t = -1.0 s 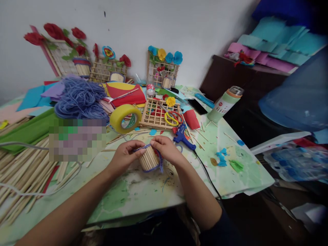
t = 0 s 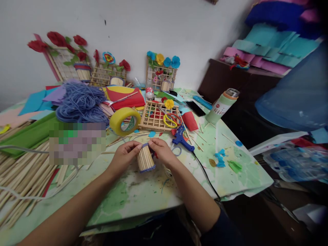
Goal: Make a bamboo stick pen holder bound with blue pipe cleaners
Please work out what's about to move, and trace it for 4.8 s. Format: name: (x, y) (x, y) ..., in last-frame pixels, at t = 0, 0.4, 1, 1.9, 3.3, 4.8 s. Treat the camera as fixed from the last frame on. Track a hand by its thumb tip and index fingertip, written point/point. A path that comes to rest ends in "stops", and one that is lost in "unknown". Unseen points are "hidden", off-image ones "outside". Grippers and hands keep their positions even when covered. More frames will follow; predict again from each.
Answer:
bamboo stick pen holder with blue trim: (146, 159) (147, 159) (141, 150) (138, 144) (132, 141) (135, 145)
left hand: (143, 146)/(144, 148) (142, 146)/(143, 148) (136, 139)/(136, 140) (130, 136)/(129, 137) (123, 133)/(122, 135) (128, 136)/(128, 138)
right hand: (148, 142)/(151, 149) (146, 145)/(149, 149) (154, 136)/(151, 136) (149, 140)/(152, 150) (146, 142)/(143, 149) (147, 147)/(145, 155)

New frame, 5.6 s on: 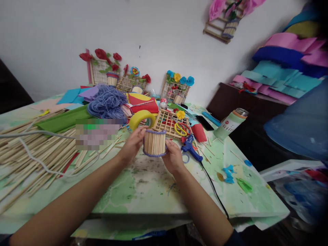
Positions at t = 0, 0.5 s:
left hand: (148, 131)/(151, 128) (156, 140)/(156, 135)

